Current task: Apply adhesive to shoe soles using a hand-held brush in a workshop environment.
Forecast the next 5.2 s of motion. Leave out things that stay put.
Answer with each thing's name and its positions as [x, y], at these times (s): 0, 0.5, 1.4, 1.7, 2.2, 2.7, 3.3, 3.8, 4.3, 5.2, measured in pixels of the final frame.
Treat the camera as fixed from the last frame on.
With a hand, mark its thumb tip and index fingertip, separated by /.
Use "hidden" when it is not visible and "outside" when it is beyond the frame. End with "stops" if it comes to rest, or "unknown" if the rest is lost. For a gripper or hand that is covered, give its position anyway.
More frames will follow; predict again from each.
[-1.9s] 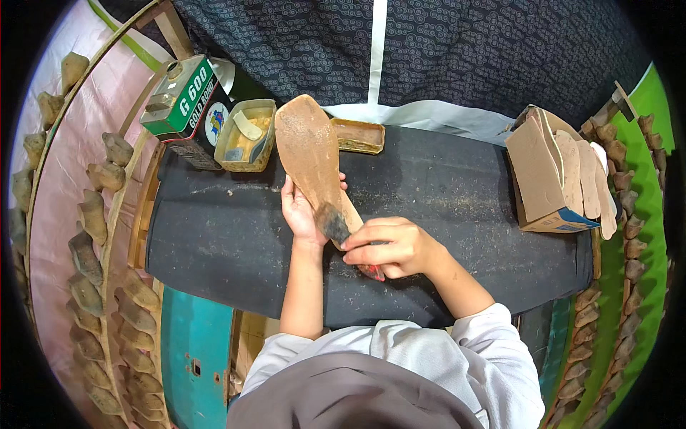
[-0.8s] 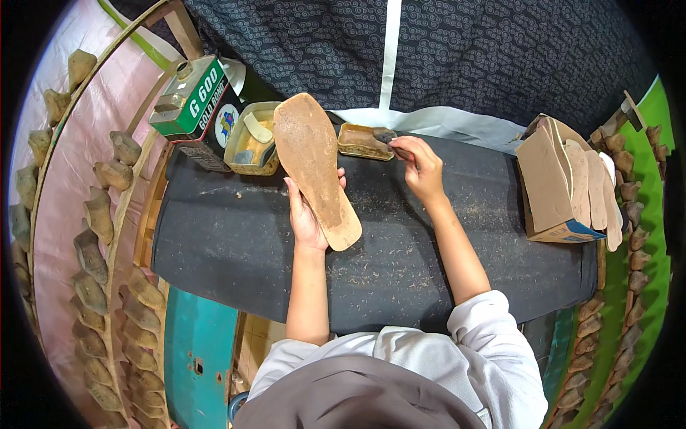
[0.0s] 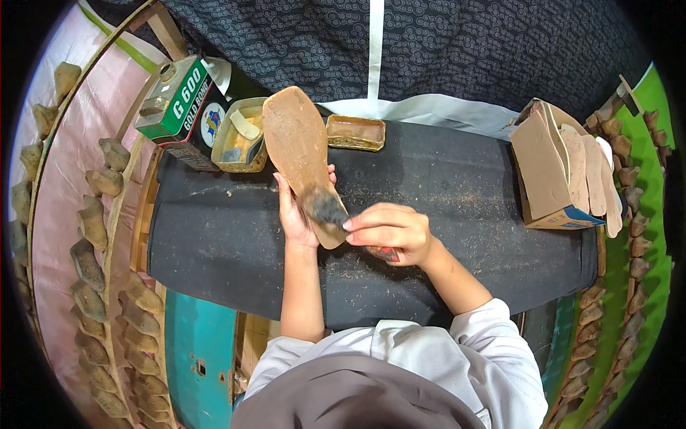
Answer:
glue brush with red handle: [348, 225] [353, 241] [361, 257] [362, 239] [367, 212] [367, 214] [372, 227] [368, 236] [370, 219] [393, 200]
tan sole with wide heel: [303, 166] [299, 169] [287, 174] [290, 171] [309, 169] [300, 170] [284, 171] [276, 177] stops
left hand: [270, 176]/[311, 158] [267, 178]/[301, 157] [255, 184]/[283, 156] [259, 182]/[289, 155] [273, 176]/[309, 157] [264, 179]/[297, 156] [255, 182]/[283, 156] [245, 190]/[268, 161] stops
right hand: [357, 249]/[351, 238] [375, 257]/[355, 255] [384, 267]/[364, 268] [376, 254]/[367, 251] [379, 237]/[367, 228] [386, 228]/[373, 223] [389, 242]/[378, 238] [384, 254]/[370, 244] [386, 237]/[371, 226] [407, 214]/[395, 201]

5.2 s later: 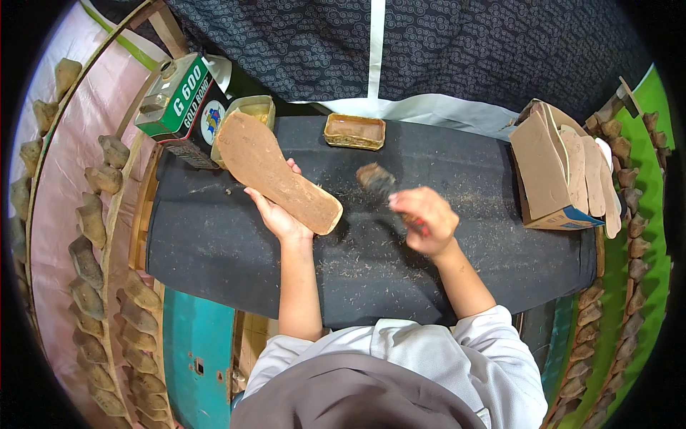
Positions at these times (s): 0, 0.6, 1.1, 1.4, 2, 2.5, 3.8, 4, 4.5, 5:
glue brush with red handle: [393, 199] [382, 138] [373, 137] stops
tan sole with wide heel: [275, 176] [304, 165] [256, 250] [221, 376] outside outside [276, 416] [274, 420] [274, 420] hidden
left hand: [242, 192]/[267, 161] [271, 175]/[310, 156] [232, 261]/[259, 222] [216, 395]/[208, 364] outside outside [271, 420]/[254, 420] [272, 425]/[260, 426] [290, 408]/[279, 405] [438, 337]/[437, 334]
right hand: [407, 214]/[396, 200] [380, 144]/[383, 135] [320, 307]/[317, 237] [292, 387]/[259, 355] outside outside [314, 415]/[289, 406] [301, 413]/[285, 401] [346, 404]/[341, 393] [509, 334]/[515, 324]

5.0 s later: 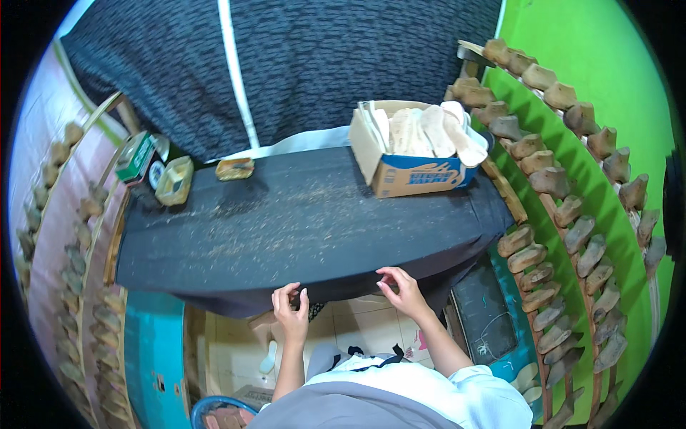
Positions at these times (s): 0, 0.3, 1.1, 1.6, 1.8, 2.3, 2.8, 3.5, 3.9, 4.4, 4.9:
glue brush with red handle: [242, 167] [242, 167] [242, 167] [242, 167] [242, 167] [242, 167] [245, 171] [213, 190] [209, 192] [220, 184] [210, 197]
tan sole with narrow heel: [461, 137] [461, 137] [457, 134] [417, 134] [347, 163] [222, 215] [225, 211] stops
left hand: [303, 293]/[296, 287] [330, 249]/[327, 242] [378, 213]/[377, 206] [359, 219]/[358, 213] [338, 208]/[330, 196] [202, 215]/[235, 208] [203, 211]/[238, 205] [212, 208]/[237, 203] [203, 211]/[231, 204] [202, 210]/[236, 204] [208, 210]/[240, 210]
right hand: [380, 285]/[380, 273] [433, 224]/[436, 212] [463, 157]/[470, 141] [435, 171]/[449, 145] [377, 198]/[379, 171] [264, 204]/[267, 179] [250, 177]/[244, 168] [221, 202]/[215, 191] [218, 204]/[211, 191] [227, 200]/[219, 186] [223, 209]/[216, 200]

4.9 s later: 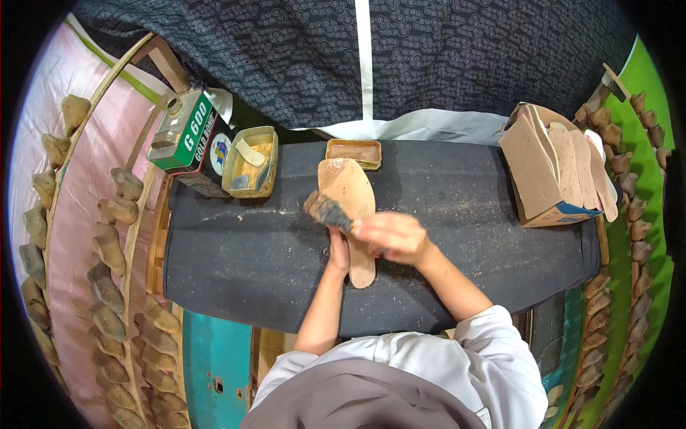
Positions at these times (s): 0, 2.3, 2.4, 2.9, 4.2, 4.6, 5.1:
glue brush with red handle: [348, 224] [371, 172] [370, 191] [368, 196] [381, 203] [382, 155] [371, 152]
tan sole with narrow heel: [350, 217] [345, 217] [344, 218] [340, 217] [339, 220] [340, 215] [336, 208]
left hand: [324, 224]/[364, 219] [313, 221]/[365, 210] [311, 223]/[364, 212] [308, 223]/[362, 215] [305, 222]/[360, 212] [313, 216]/[354, 202] [319, 213]/[341, 195]
right hand: [368, 244]/[360, 233] [393, 185]/[378, 172] [386, 199]/[372, 189] [380, 211]/[369, 197] [401, 207]/[387, 198] [399, 161]/[389, 149] [387, 154]/[374, 145]

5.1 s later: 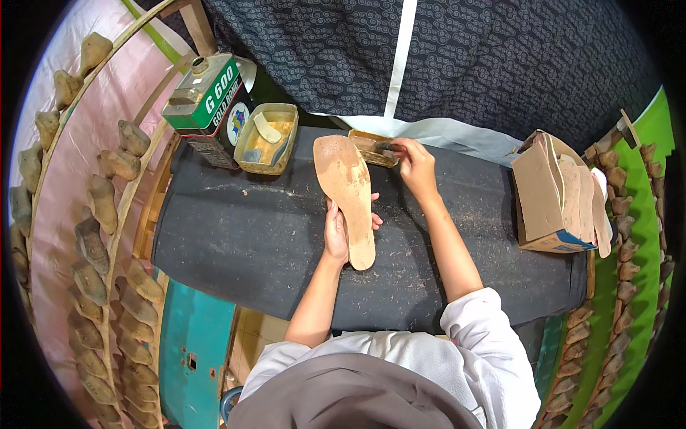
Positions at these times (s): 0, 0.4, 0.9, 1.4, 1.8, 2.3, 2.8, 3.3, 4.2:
glue brush with red handle: [393, 149] [387, 168] [391, 186] [388, 209] [388, 224] [391, 217] [394, 206] [392, 220] [376, 236]
tan sole with narrow heel: [349, 197] [350, 195] [348, 196] [351, 196] [350, 197] [340, 195] [339, 198] [340, 197] [326, 197]
left hand: [332, 200]/[356, 185] [332, 201]/[355, 188] [330, 203]/[354, 190] [333, 204]/[356, 192] [331, 202]/[356, 190] [321, 204]/[355, 188] [320, 206]/[355, 197] [320, 206]/[353, 191] [306, 206]/[333, 192]
right hand: [407, 154]/[397, 142] [408, 181]/[396, 169] [415, 200]/[402, 186] [408, 213]/[397, 205] [413, 228]/[396, 217] [413, 228]/[398, 217] [412, 221]/[401, 208] [407, 238]/[398, 226] [398, 253]/[386, 243]

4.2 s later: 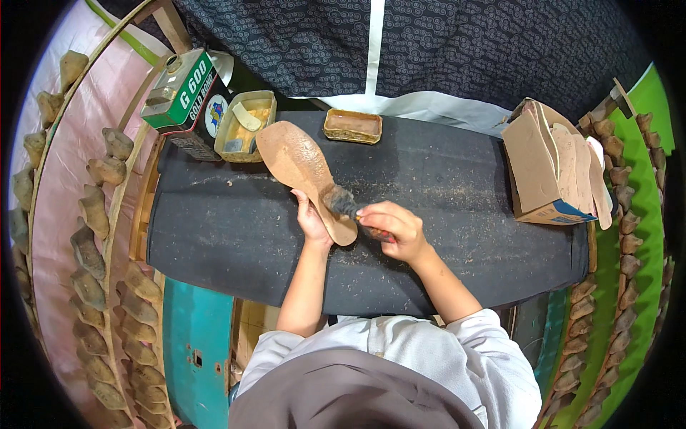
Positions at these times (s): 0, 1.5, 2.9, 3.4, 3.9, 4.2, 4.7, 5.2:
glue brush with red handle: [357, 214] [399, 128] [391, 221] [387, 216] [393, 216] [396, 216] [413, 204] [441, 186]
tan sole with narrow heel: [308, 179] [312, 170] [309, 171] [312, 172] [309, 174] [310, 173] [364, 169] [398, 180]
left hand: [287, 190]/[315, 174] [293, 180]/[316, 161] [299, 183]/[302, 164] [301, 184]/[310, 163] [297, 187]/[307, 164] [299, 186]/[315, 163] [350, 181]/[361, 163] [384, 194]/[391, 174]
right hand: [382, 231]/[367, 221] [415, 139]/[407, 126] [408, 222]/[399, 217] [409, 226]/[397, 222] [416, 222]/[404, 219] [417, 223]/[403, 219] [423, 217]/[421, 210] [440, 209]/[447, 199]

